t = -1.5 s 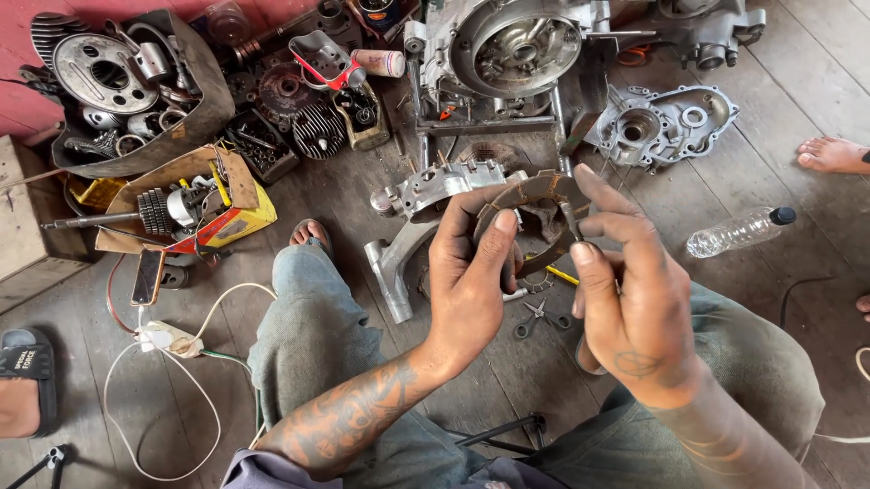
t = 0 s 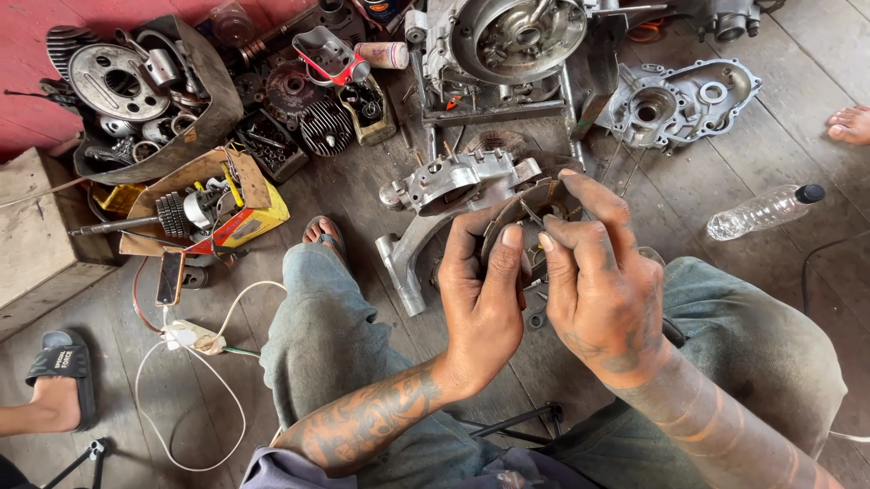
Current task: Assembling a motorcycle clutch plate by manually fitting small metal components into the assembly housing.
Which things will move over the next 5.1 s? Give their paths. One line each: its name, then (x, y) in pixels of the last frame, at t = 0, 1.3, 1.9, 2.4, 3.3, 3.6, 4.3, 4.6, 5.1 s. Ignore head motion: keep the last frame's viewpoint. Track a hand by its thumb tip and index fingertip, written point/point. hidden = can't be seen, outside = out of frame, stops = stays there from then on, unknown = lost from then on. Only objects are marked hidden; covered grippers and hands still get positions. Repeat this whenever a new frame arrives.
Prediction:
brown ring-shaped clutch friction plate: (541, 228) (535, 223) (542, 229) (528, 210) (534, 225) (541, 221) (558, 235) (559, 238) (564, 242)
thin metal file with black handle: (537, 220) (537, 223) (537, 217) (573, 197) (551, 224) (567, 215) (556, 221) stops
left hand: (510, 234)/(517, 221) (503, 223)/(506, 224) (513, 231)/(517, 220) (489, 199)/(501, 182) (467, 184)/(500, 239) (484, 199)/(504, 219) (522, 229)/(531, 246) (520, 228)/(531, 243) (525, 234)/(530, 251)
right hand: (555, 235)/(554, 225) (554, 233)/(557, 230) (554, 231)/(560, 225) (589, 212)/(589, 209) (571, 241)/(573, 228) (583, 226)/(589, 217) (576, 231)/(576, 224) (574, 234)/(571, 226) (579, 236)/(578, 229)

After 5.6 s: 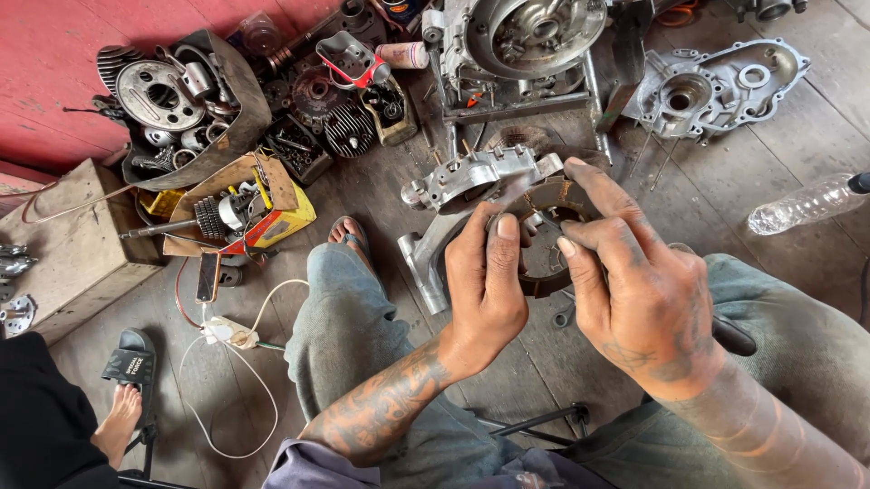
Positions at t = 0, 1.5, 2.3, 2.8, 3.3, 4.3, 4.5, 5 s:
brown ring-shaped clutch friction plate: (555, 236) (561, 242) (572, 242) (564, 220) (565, 221) (564, 211) (579, 210) (565, 210)
thin metal file with black handle: (551, 224) (559, 220) (570, 219) (590, 217) (575, 230) (585, 207) (605, 205) (577, 210)
left hand: (505, 222)/(528, 235) (522, 224)/(540, 246) (529, 222)/(533, 253) (506, 198)/(538, 223) (525, 193)/(525, 190) (494, 193)/(520, 180) (519, 218)/(549, 178) (524, 207)/(549, 173)
right hand: (572, 237)/(574, 234) (583, 232)/(579, 224) (596, 236)/(591, 235) (604, 231)/(605, 222) (594, 246)/(592, 242) (599, 226)/(600, 221) (621, 219)/(624, 214) (597, 224)/(600, 218)

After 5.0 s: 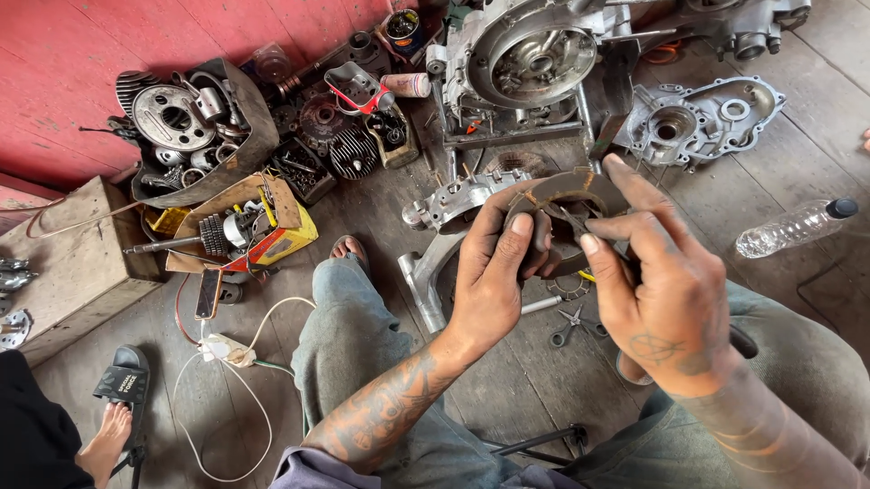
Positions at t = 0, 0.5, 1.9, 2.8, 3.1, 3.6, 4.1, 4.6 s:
brown ring-shaped clutch friction plate: (563, 223) (564, 229) (555, 233) stops
thin metal file with black handle: (574, 223) (571, 225) (557, 232) (551, 233) (549, 230) stops
left hand: (525, 219)/(548, 189) (528, 235)/(545, 193) (519, 241)/(528, 239) (520, 247)/(526, 251) (522, 243)/(528, 247) (522, 240)/(525, 249) (523, 239)/(524, 251) (517, 239)/(523, 241)
right hand: (592, 235)/(594, 229) (587, 235)/(593, 234) (569, 243)/(578, 239) (570, 246)/(569, 242) (567, 244)/(564, 235) (566, 241)/(559, 229) (564, 239)/(555, 228) (570, 242)/(564, 232)

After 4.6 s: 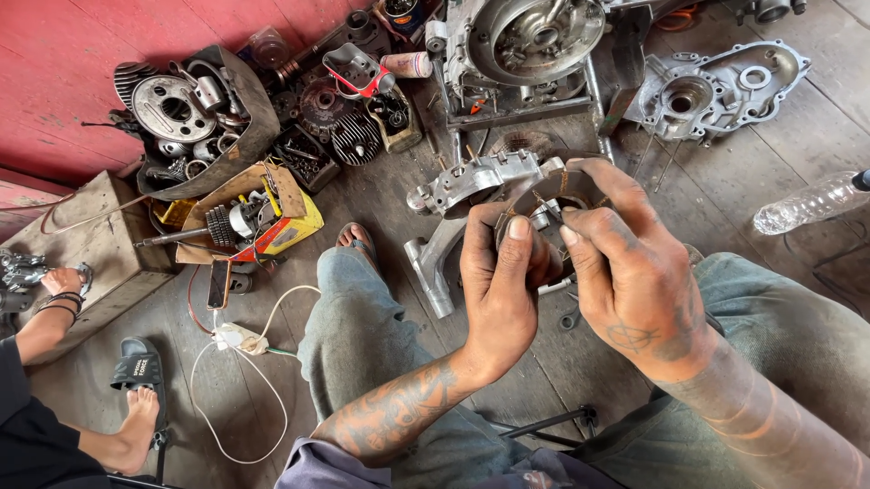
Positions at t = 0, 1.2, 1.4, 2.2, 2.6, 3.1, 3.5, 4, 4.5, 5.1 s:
thin metal file with black handle: (551, 212) (566, 195) (584, 196) (565, 210) (560, 210) (559, 210) (568, 193) (549, 214) (548, 213) (560, 207)
left hand: (519, 228)/(526, 228) (546, 255)/(548, 253) (529, 232)/(535, 230) (527, 214)/(541, 201) (521, 220)/(533, 211) (530, 226)/(540, 219) (539, 240)/(546, 235) (513, 221)/(520, 223) (515, 225)/(522, 229) (524, 228)/(528, 234)
right hand: (575, 229)/(568, 219) (584, 215)/(579, 201) (595, 215)/(597, 206) (585, 222)/(581, 213) (583, 221)/(583, 218) (578, 223)/(574, 210) (585, 208)/(578, 198) (569, 224)/(576, 226) (565, 224)/(568, 224) (584, 221)/(586, 219)

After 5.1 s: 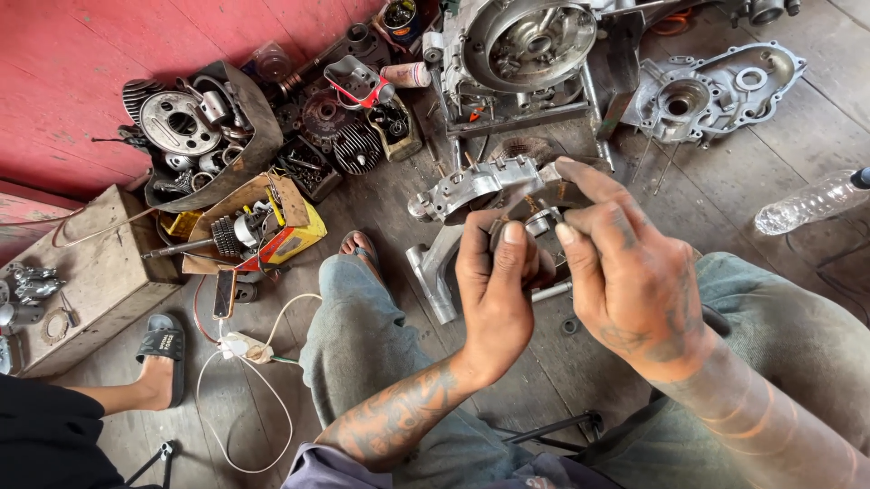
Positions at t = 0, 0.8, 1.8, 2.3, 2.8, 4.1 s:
brown ring-shaped clutch friction plate: (546, 231) (554, 231) (527, 196) (548, 218) (558, 220) (563, 210)
thin metal file with black handle: (548, 212) (557, 216) (568, 223) (567, 231) (580, 211) (595, 201)
left hand: (514, 233)/(519, 238) (529, 241)/(533, 247) (473, 194)/(482, 203) (507, 200)/(513, 203) (507, 194)/(544, 197) (524, 198)/(544, 180)
right hand: (571, 225)/(573, 223) (574, 230)/(578, 223) (578, 236)/(584, 232) (581, 243)/(585, 247) (592, 227)/(602, 232) (609, 205)/(618, 201)

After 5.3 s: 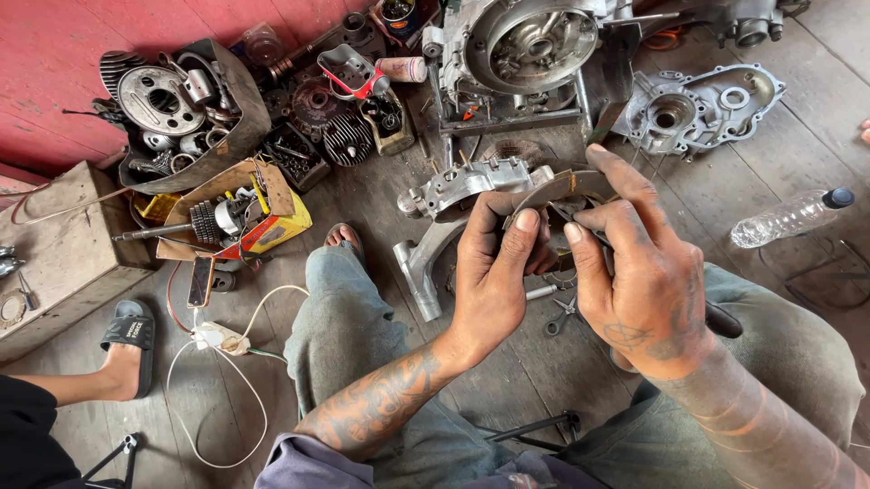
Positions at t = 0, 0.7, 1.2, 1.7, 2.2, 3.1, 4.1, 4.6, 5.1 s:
thin metal file with black handle: (563, 215) (550, 220) (565, 202) (553, 213) (550, 218) (545, 223) (547, 223) (545, 223) (554, 208)
left hand: (526, 219)/(535, 218) (528, 227)/(533, 230) (516, 204)/(524, 204) (522, 217)/(525, 220) (526, 224)/(527, 229) (525, 229)/(529, 236) (515, 216)/(516, 224) (529, 230)/(531, 235) (545, 229)/(543, 236)
right hand: (578, 222)/(583, 222) (568, 231)/(566, 228) (581, 212)/(585, 212) (569, 222)/(569, 220) (569, 229)/(567, 229) (564, 232)/(562, 224) (560, 227)/(563, 227) (561, 232)/(563, 225) (564, 220)/(571, 213)

